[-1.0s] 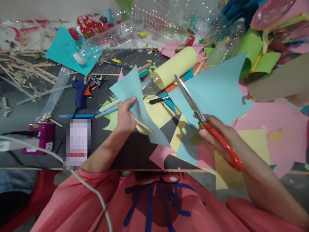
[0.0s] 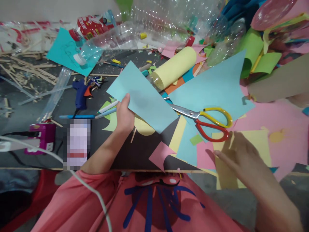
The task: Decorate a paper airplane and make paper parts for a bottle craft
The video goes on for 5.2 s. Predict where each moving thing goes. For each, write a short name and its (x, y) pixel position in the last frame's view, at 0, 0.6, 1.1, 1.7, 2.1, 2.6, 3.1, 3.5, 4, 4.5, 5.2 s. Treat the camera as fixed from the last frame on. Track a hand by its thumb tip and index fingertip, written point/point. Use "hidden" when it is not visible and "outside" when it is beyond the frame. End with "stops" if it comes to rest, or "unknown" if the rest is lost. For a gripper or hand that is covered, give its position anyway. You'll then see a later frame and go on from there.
red and yellow scissors: (200, 117) (200, 117) (200, 117) (183, 112) (194, 112) (229, 97) (225, 105) (225, 114) (230, 116) stops
small light blue paper rectangle: (142, 98) (142, 98) (141, 97) (143, 106) (142, 104) (144, 107) (151, 114) (158, 118) (157, 122) (162, 112) (162, 118)
yellow paper sheet: (244, 151) (248, 155) (247, 140) (224, 105) stops
dark teal paper scrap: (274, 171) (273, 167) (270, 145) (267, 118) stops
left hand: (129, 92)/(130, 92) (127, 92)/(128, 93) (125, 93)/(126, 95) (131, 94)/(127, 97) (128, 93)/(124, 96) (133, 92)/(129, 97) (144, 98)/(143, 103) (151, 102)/(148, 110) (148, 98)/(151, 103) (153, 103)/(157, 104) (156, 111)/(158, 101)
right hand: (225, 152)/(214, 145) (218, 155)/(224, 142) (252, 135)/(246, 120) (180, 115)/(179, 110) (181, 110)/(182, 110) (229, 70)/(215, 80) (213, 102)/(213, 100) (209, 109)/(213, 94) (165, 133)/(153, 124) (170, 121)/(185, 131) (175, 112)/(179, 110)

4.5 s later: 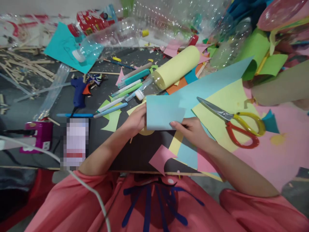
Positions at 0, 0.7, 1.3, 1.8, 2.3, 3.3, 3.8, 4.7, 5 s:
small light blue paper rectangle: (163, 113) (162, 119) (166, 119) (166, 120) (165, 122) (165, 124) (164, 125) stops
small wooden stick: (131, 139) (131, 139) (131, 139) (134, 131) hidden hidden hidden hidden hidden
left hand: (154, 103)/(157, 104) (157, 111)/(159, 101) (152, 104)/(155, 101) (131, 136)/(129, 141) outside/(57, 76) (162, 115)/(157, 105) (160, 114)/(157, 109) (160, 115)/(156, 104) (158, 115)/(159, 109)
right hand: (172, 122)/(186, 133) (177, 113)/(180, 111) (169, 112)/(171, 107) (169, 113)/(170, 107) (169, 114)/(168, 108) (166, 115)/(168, 110) (166, 114)/(169, 117) (167, 115)/(172, 118) (167, 114)/(172, 118)

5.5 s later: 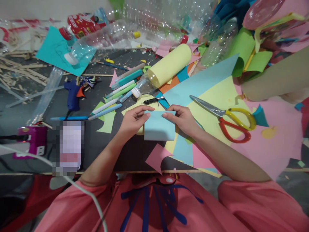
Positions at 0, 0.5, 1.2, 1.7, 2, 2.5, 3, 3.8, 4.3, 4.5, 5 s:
small light blue paper rectangle: (159, 126) (159, 126) (156, 129) (159, 114) (153, 117) (155, 108) (155, 108) (158, 103) (159, 102) stops
left hand: (153, 115)/(154, 112) (154, 116)/(156, 113) (154, 115)/(159, 110) (157, 113)/(145, 96) (148, 105)/(135, 92) (149, 105)/(144, 107) (148, 105)/(142, 109) (145, 104)/(138, 109) (145, 104)/(138, 104) (142, 104)/(143, 105) (145, 107)/(147, 100)
right hand: (159, 114)/(166, 118) (159, 115)/(164, 118) (154, 120)/(162, 123) (168, 105)/(177, 113) (161, 116)/(173, 120) (165, 109)/(175, 116) (165, 109)/(174, 117) (169, 103)/(175, 112) (170, 102)/(177, 111) (170, 102)/(177, 111) (172, 100)/(176, 110)

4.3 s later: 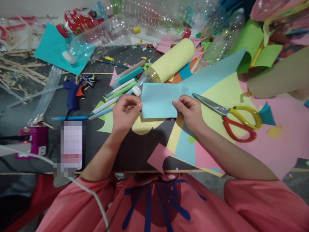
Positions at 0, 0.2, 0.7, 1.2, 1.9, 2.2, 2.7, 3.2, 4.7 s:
left hand: (146, 103)/(139, 103) (143, 103)/(144, 104) (146, 106)/(148, 99) (148, 108)/(147, 95) (154, 115)/(148, 91) (153, 116)/(148, 89) (152, 116)/(148, 89) (154, 118)/(145, 90) (153, 108)/(149, 117)
right hand: (173, 100)/(179, 110) (172, 100)/(179, 110) (175, 98)/(178, 108) (175, 97)/(178, 107) (178, 97)/(178, 105) (178, 95)/(178, 105) (179, 95)/(180, 105) (162, 113)/(168, 121) (179, 97)/(180, 110)

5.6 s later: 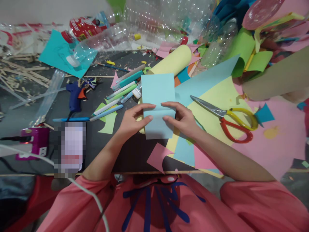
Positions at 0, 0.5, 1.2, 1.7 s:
small light blue paper rectangle: (158, 108) (158, 113) (157, 117) (157, 120)
left hand: (155, 116)/(154, 108) (158, 119)/(158, 108) (157, 118)/(158, 113) (158, 119)/(160, 119)
right hand: (162, 116)/(160, 106) (161, 117)/(162, 107) (161, 117)/(160, 116) (162, 120)/(157, 121)

